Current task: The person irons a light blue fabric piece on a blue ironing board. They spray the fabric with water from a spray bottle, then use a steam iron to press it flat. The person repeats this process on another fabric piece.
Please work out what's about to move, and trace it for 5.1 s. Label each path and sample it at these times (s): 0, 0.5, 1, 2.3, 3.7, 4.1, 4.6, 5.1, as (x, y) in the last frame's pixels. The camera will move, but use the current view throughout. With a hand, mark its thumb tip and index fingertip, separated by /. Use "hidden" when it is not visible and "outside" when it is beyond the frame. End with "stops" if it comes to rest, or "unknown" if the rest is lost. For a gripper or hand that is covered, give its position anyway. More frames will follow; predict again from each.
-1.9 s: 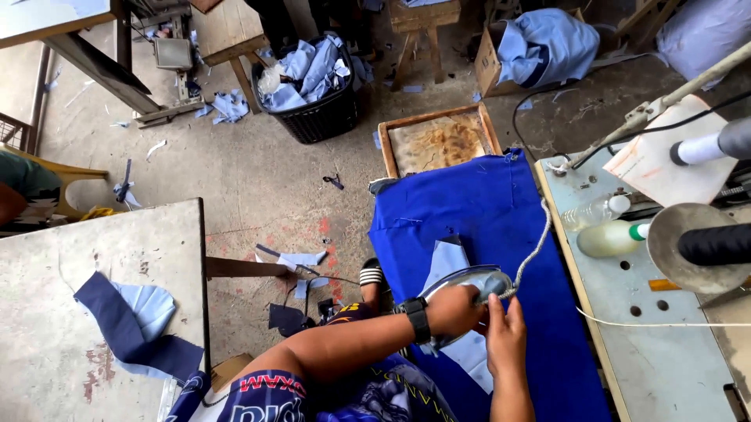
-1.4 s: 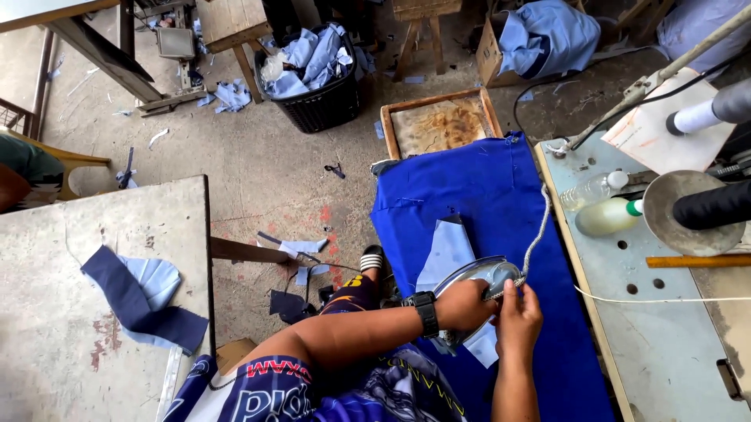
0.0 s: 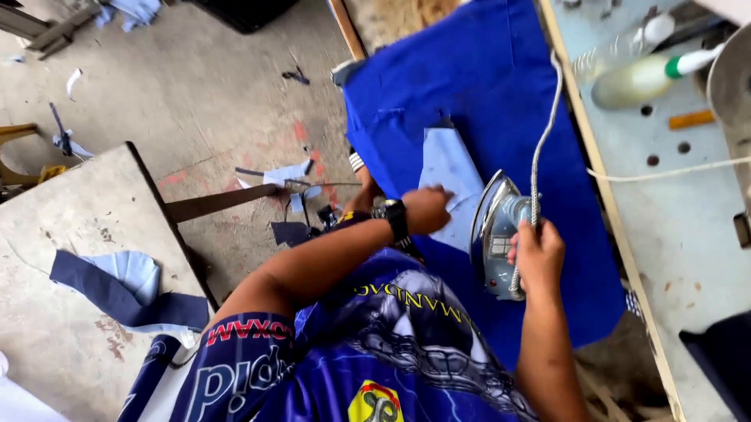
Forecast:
steam iron: (502, 234) (495, 227) (489, 209) (481, 187) (468, 144) (462, 139) (463, 148) (464, 156)
left hand: (447, 215)/(450, 199) (447, 185)/(470, 161) (445, 175)/(467, 154) (447, 157)/(463, 127) (433, 132)/(426, 100) (428, 134)/(424, 98) stops
right hand: (523, 222)/(522, 222) (499, 209)/(510, 203) (487, 194)/(504, 188) (477, 173)/(496, 165) (467, 126)/(488, 123) (461, 118)/(484, 119) (463, 127)/(483, 129) (462, 133)/(483, 136)

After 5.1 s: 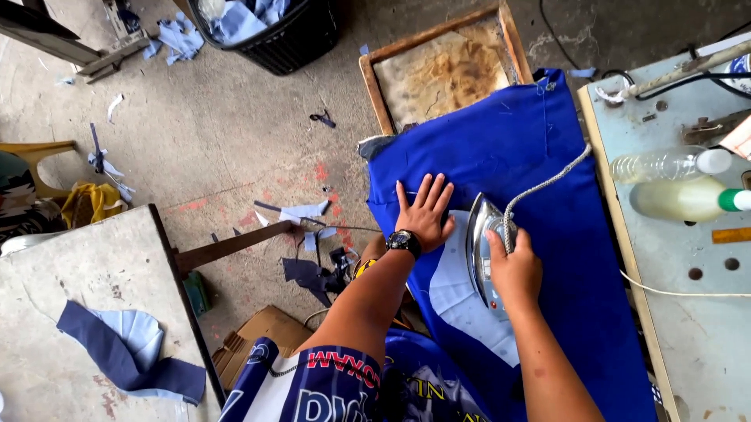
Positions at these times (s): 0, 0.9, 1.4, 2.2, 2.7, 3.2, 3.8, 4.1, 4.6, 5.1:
steam iron: (489, 252) (491, 238) (540, 328) (519, 299) (519, 310) outside (554, 416) (551, 405) (548, 389) (553, 380)
left hand: (451, 217)/(451, 183) (452, 219)/(454, 184) (480, 260)/(494, 227) (495, 249)/(499, 217) (494, 244)/(497, 211) (497, 321)/(518, 307) (508, 338)/(536, 333) (509, 338)/(537, 332) (500, 306)/(524, 301) (504, 239)/(501, 241)
right hand: (490, 231)/(512, 232) (491, 217)/(513, 217) (549, 316)/(560, 315) (520, 297)/(538, 289) (521, 310)/(540, 301) outside (564, 419)/(579, 412) (553, 401)/(572, 396) (548, 393)/(570, 384) (560, 395)/(571, 379)

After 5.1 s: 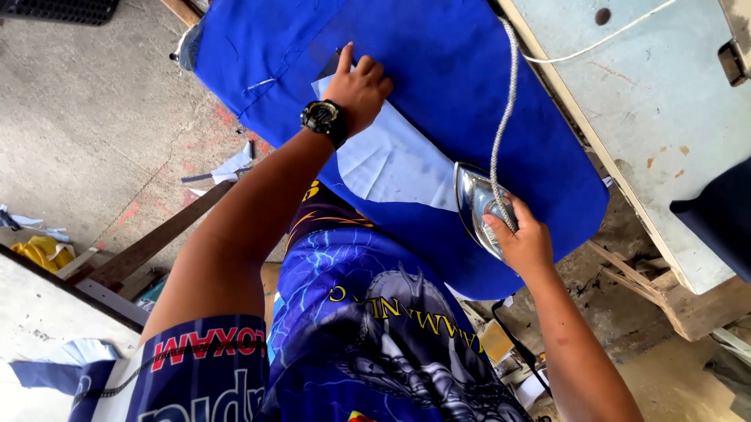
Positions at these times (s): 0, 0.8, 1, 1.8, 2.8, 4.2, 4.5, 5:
steam iron: (482, 206) (456, 179) (450, 169) (427, 149) (450, 170) (454, 192) (431, 163) (384, 109)
left hand: (383, 85)/(381, 89) (360, 71)/(364, 84) (361, 67)/(356, 75) (345, 56)/(350, 64) (341, 53)/(347, 62) (401, 147)/(402, 105) (388, 129)/(386, 86) (332, 94)/(303, 53)
right hand: (489, 217)/(501, 197) (457, 190)/(474, 164) (447, 179)/(465, 155) (423, 157)/(447, 134) (449, 179)/(470, 159) (452, 189)/(473, 169) (427, 160)/(451, 142) (371, 97)/(400, 81)

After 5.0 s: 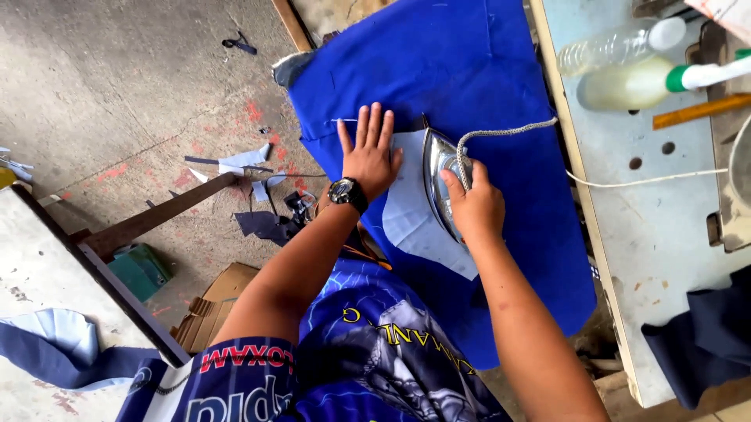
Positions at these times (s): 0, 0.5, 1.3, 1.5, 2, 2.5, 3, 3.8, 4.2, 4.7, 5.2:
steam iron: (447, 182) (443, 177) (435, 196) (428, 172) (432, 185) (432, 182) (434, 170) (481, 265) (488, 276) (502, 353) (420, 220)
light blue fabric piece with navy band: (413, 211) (413, 211) (413, 211) (413, 211) (413, 211) (413, 211) (413, 211) (413, 211) (431, 213) (436, 229) (325, 242)
left hand: (400, 151)/(390, 111) (397, 147)/(371, 109) (390, 148)/(368, 109) (389, 149)/(368, 110) (389, 148)/(367, 110) (386, 148)/(368, 109) (385, 146)/(369, 107) (441, 192)/(452, 155) (450, 167)/(452, 161) (414, 190)/(420, 182) (295, 259)/(302, 228)
right hand: (443, 170)/(467, 163) (439, 162)/(463, 156) (436, 178)/(455, 176) (424, 152)/(449, 147) (429, 167)/(450, 165) (429, 162)/(454, 158) (433, 146)/(456, 141) (486, 257)/(505, 252) (496, 270)/(509, 260) (518, 341)/(518, 342) (443, 203)/(442, 208)

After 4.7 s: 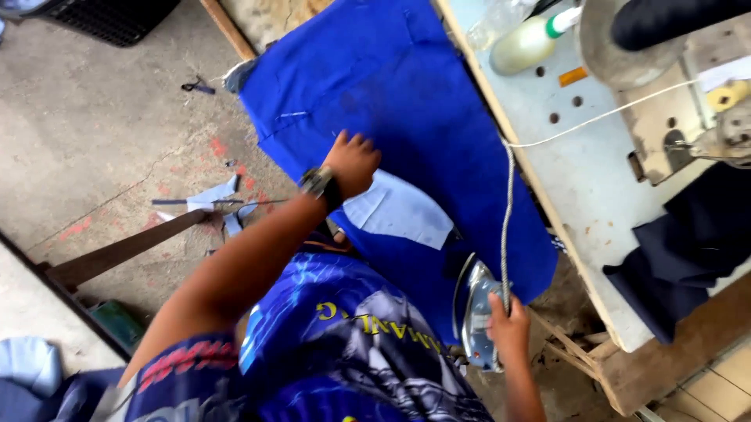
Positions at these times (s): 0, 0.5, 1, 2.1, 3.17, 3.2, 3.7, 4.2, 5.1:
steam iron: (479, 314) (372, 189) (285, 21) outside stops
light blue fabric piece with navy band: (397, 209) (298, 232) (169, 207) (190, 218) outside outside (5, 356) (18, 370) (18, 370)
light blue fabric piece with navy band: (33, 377) (33, 377) (33, 377) (33, 377) outside outside outside outside (187, 191)
left hand: (368, 172)/(372, 164) (261, 245)/(265, 217) (112, 224)/(137, 198) (160, 250)/(155, 224) outside outside outside outside (172, 207)/(159, 184)
right hand: (490, 297)/(492, 300) (388, 165)/(390, 173) outside (180, 232)/(184, 239) outside outside (15, 318)/(38, 293) outside (209, 196)/(207, 181)

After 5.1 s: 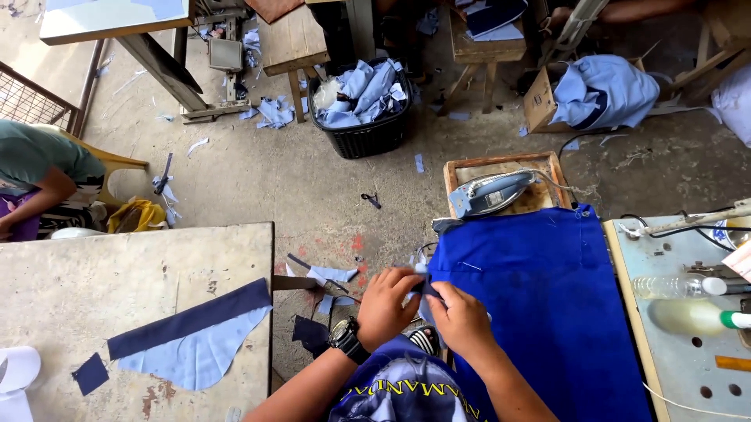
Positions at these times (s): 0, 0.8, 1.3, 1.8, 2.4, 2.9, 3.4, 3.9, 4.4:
light blue fabric piece with navy band: (422, 288) (407, 331) (426, 349) (511, 382) (553, 398) (581, 409) (524, 392) (515, 374) (535, 380)
left hand: (418, 295)/(422, 278) (410, 328)/(410, 313) (426, 343)/(425, 336) (495, 360)/(490, 348) (520, 335)/(521, 333) (568, 348)/(560, 343) (511, 314)/(505, 314) (521, 306)/(518, 305) (515, 374)/(548, 365)
right hand: (431, 299)/(433, 288) (419, 330)/(426, 333) (455, 365)/(461, 367) (538, 393)/(537, 382) outside outside outside outside (535, 409)/(568, 407)

